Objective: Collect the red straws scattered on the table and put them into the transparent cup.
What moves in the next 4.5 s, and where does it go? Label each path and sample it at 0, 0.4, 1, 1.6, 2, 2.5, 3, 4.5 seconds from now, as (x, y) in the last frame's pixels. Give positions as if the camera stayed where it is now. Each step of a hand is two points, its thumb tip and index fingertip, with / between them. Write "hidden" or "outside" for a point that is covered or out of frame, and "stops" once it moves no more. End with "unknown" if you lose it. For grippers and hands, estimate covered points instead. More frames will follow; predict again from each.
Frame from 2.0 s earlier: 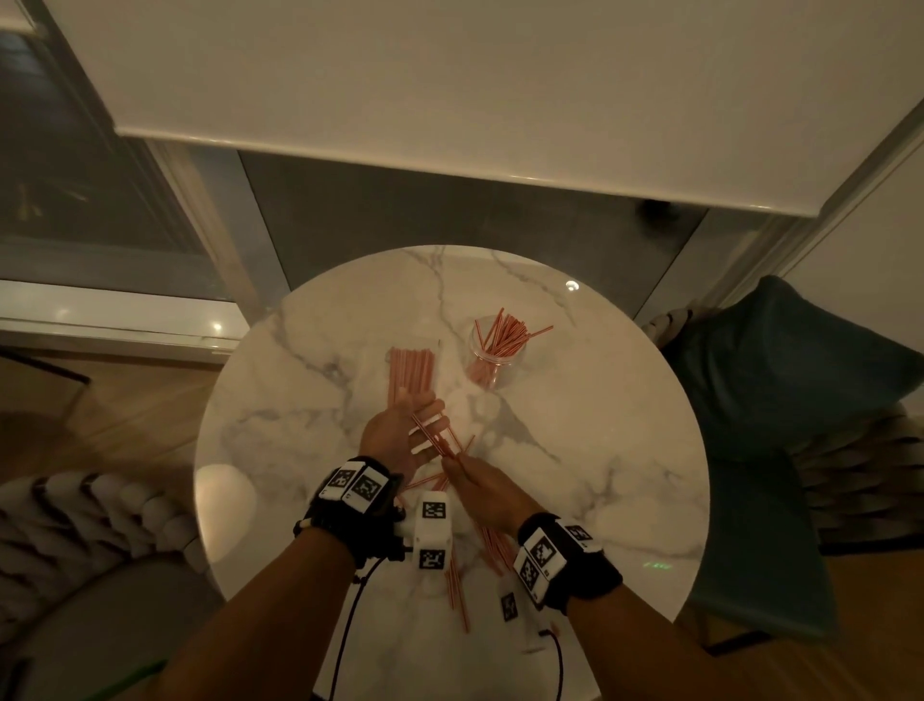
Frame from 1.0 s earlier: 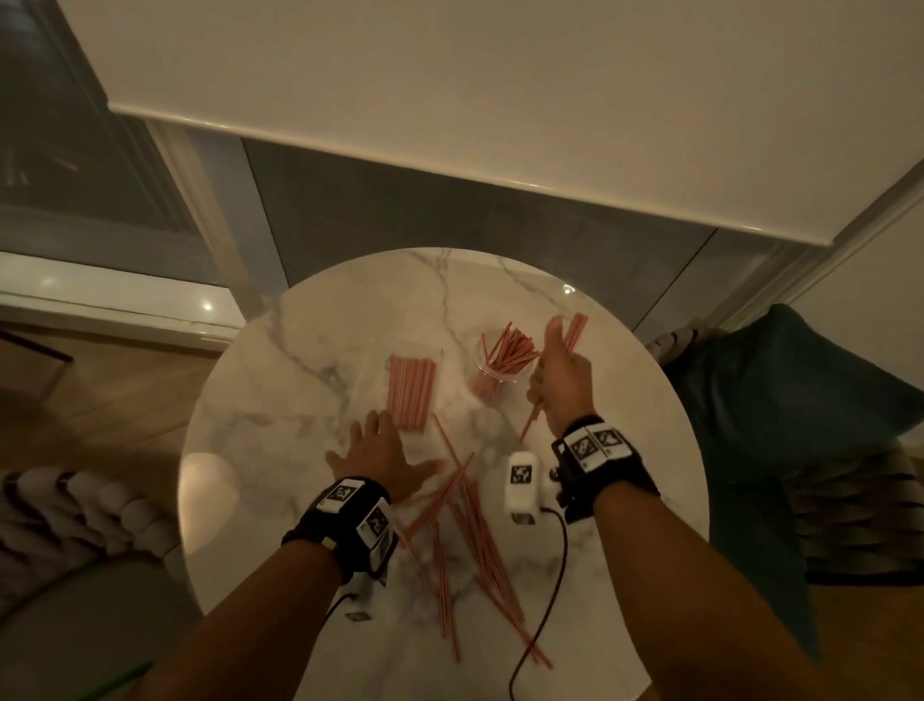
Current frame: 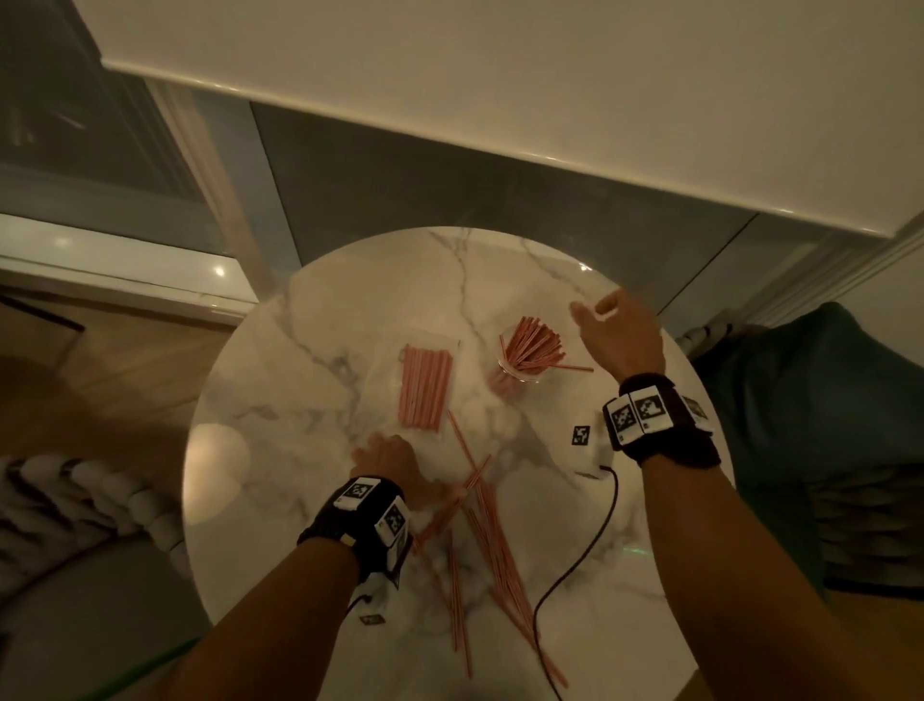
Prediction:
left hand: (468, 485)/(413, 450) (458, 493)/(409, 445) (445, 483)/(403, 448) (441, 507)/(405, 488) (454, 496)/(431, 482) (440, 509)/(428, 483) (454, 503)/(434, 491) (446, 518)/(437, 493)
right hand: (572, 301)/(592, 312) (576, 349)/(581, 355) (540, 458)/(549, 459) (461, 554)/(485, 536) (489, 537)/(492, 545) (518, 509)/(512, 522) (525, 529)/(525, 524) (527, 541)/(527, 541)

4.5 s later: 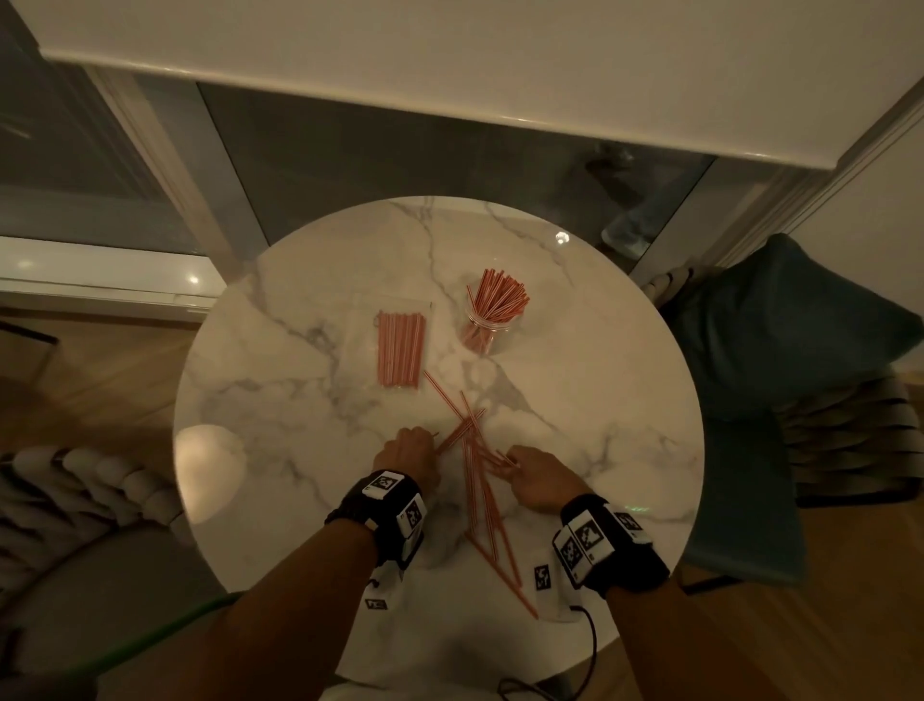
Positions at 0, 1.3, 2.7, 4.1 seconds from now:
bunch of red straws: (502, 463) (507, 432) (528, 340) (499, 295)
left hand: (431, 465)/(421, 445) (435, 422)/(430, 433) (443, 418)/(415, 398) (447, 420)/(385, 392)
right hand: (507, 475)/(508, 476) (497, 421)/(486, 435) (522, 309)/(512, 336) (524, 278)/(515, 293)

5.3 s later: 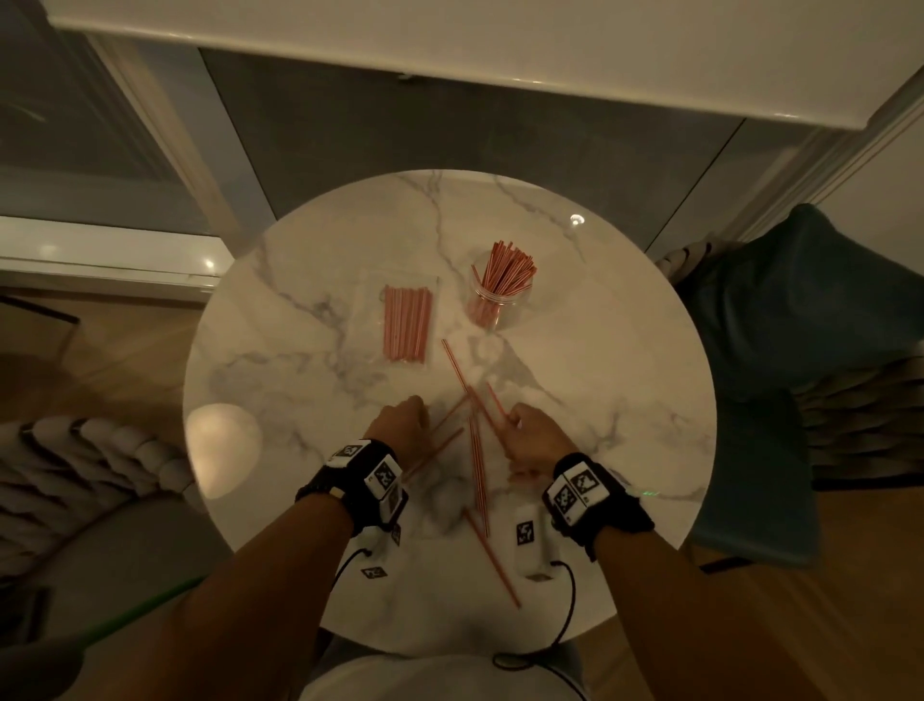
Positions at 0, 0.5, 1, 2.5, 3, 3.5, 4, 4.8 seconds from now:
bunch of red straws: (505, 416) (487, 407) (473, 432) (549, 429) (554, 429) (528, 396) (527, 349) (481, 360)
pair of red straws: (436, 438) (423, 445) (442, 440) (447, 367) (461, 373) (452, 365) (478, 389) (450, 345)
left hand: (427, 437)/(424, 428) (409, 434)/(396, 436) (431, 454)/(415, 444) (458, 378)/(431, 383) (451, 389)/(441, 384) (441, 397)/(427, 368) (490, 398)/(486, 427) (465, 377)/(464, 370)
right hand: (494, 424)/(504, 438) (450, 441)/(495, 421) (463, 449)/(491, 433) (542, 432)/(532, 436) (547, 424)/(536, 435) (529, 370)/(521, 389) (533, 330)/(513, 365) (452, 343)/(444, 369)

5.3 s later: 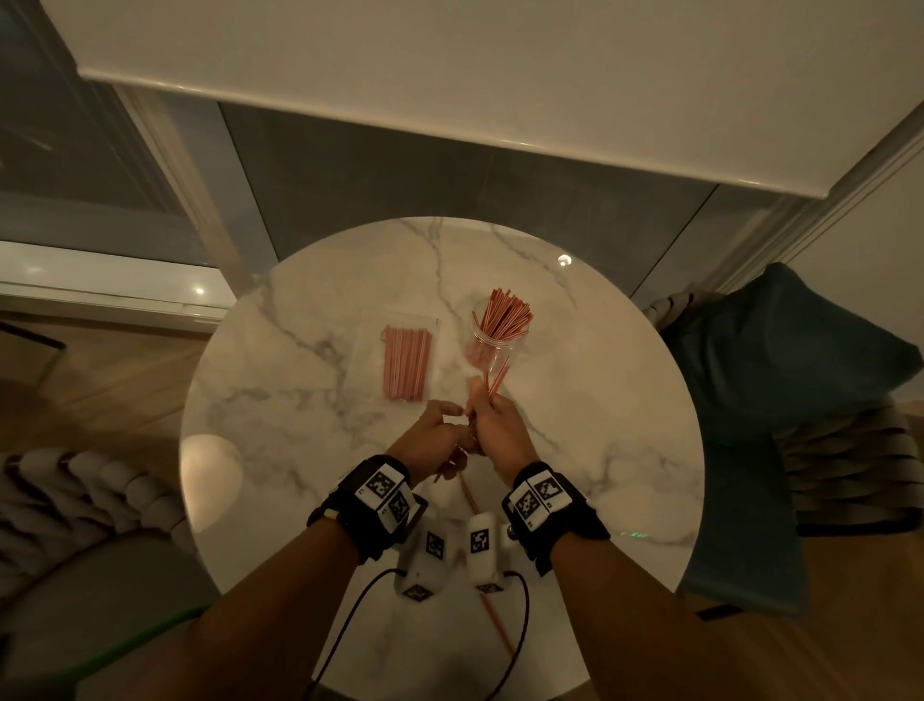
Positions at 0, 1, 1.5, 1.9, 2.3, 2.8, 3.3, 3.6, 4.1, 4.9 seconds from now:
bunch of red straws: (489, 393) (540, 292) (523, 274) (508, 304) hidden hidden hidden hidden hidden hidden
few red straws: (469, 494) (469, 494) (469, 494) (469, 494) (469, 494) (481, 537) (465, 509) (438, 491) (388, 433) (481, 379)
single red straw: (497, 622) (497, 622) (497, 622) (497, 622) (497, 622) (498, 588) (498, 530) (496, 516) (427, 462) hidden
left hand: (468, 444)/(465, 418) (428, 438)/(376, 400) (438, 456)/(361, 408) (435, 460)/(361, 409) (420, 455)/(385, 414) (476, 511)/(477, 509) (420, 511)/(412, 505) (406, 484)/(413, 466) (382, 454)/(390, 452) (478, 414)/(472, 420)
right hand: (476, 373)/(466, 415) (526, 267)/(519, 298) (516, 246)/(510, 276) (540, 237)/(524, 262) (489, 427)/(504, 442) (470, 577)/(503, 524) (501, 542)/(520, 528) (511, 532)/(512, 529) (428, 494)/(432, 480) (474, 353)/(469, 388)

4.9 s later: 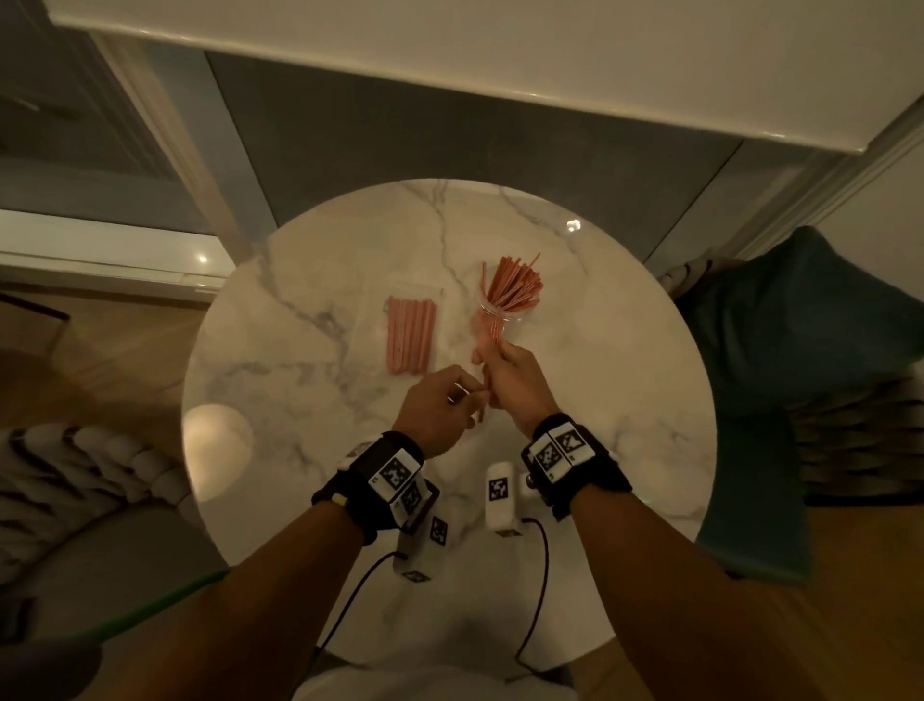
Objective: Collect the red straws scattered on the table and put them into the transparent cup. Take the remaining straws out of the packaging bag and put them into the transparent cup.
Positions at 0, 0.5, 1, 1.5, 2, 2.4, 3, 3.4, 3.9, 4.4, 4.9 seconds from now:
clear plastic bag of red straws: (410, 335) (410, 335) (410, 335) (410, 335) (404, 340) (413, 378) (445, 441) (433, 438) (441, 448) (469, 436) (490, 402)
few red straws: (488, 354) (552, 247) (505, 272) hidden hidden hidden hidden hidden hidden hidden hidden
left hand: (485, 390)/(479, 395) (438, 426)/(353, 379) (439, 431)/(358, 378) (384, 346)/(320, 354) (386, 359)/(378, 361) (464, 423)/(456, 424) (433, 452)/(406, 463) (427, 367)/(423, 392) (431, 338)/(432, 379) (455, 332)/(450, 357) (497, 267)/(490, 316)
right hand: (481, 326)/(476, 363) (540, 218)/(543, 254) (522, 208)/(506, 245) (480, 285)/(480, 316) (460, 416)/(471, 404) (430, 383)/(427, 397) (458, 508)/(476, 435) (442, 456)/(457, 416) (466, 399)/(460, 416) (523, 320)/(521, 338) (521, 321)/(492, 337)

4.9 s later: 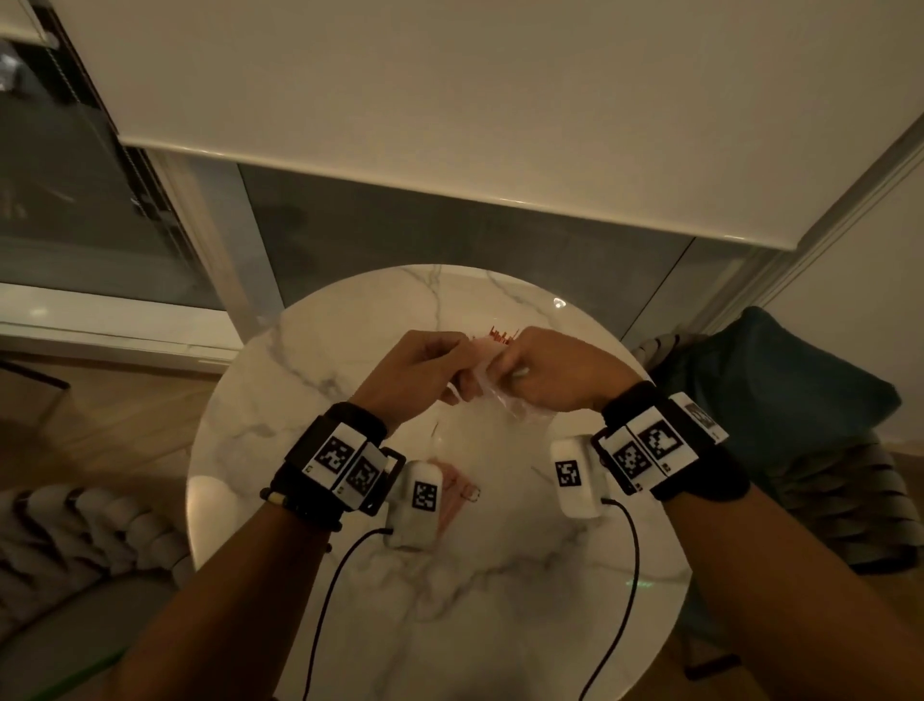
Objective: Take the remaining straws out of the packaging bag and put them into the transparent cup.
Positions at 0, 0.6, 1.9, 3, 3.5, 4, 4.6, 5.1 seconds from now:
clear plastic bag of red straws: (479, 455) (430, 222) (440, 292) (402, 269) (400, 326) (396, 344) (382, 382) (382, 382)
left hand: (483, 338)/(478, 379) (327, 308)/(407, 328) (270, 194)/(349, 192) (422, 282)/(434, 277) (436, 343)/(438, 341) (432, 362)/(434, 355) (410, 385)/(408, 388) (407, 385)/(408, 387)
right hand: (504, 384)/(480, 397) (533, 193)/(500, 178) (526, 384)/(520, 333) (485, 392)/(470, 367) (489, 396)/(476, 393) (497, 394)/(477, 392) (498, 428)/(480, 442) (477, 395)/(470, 417)

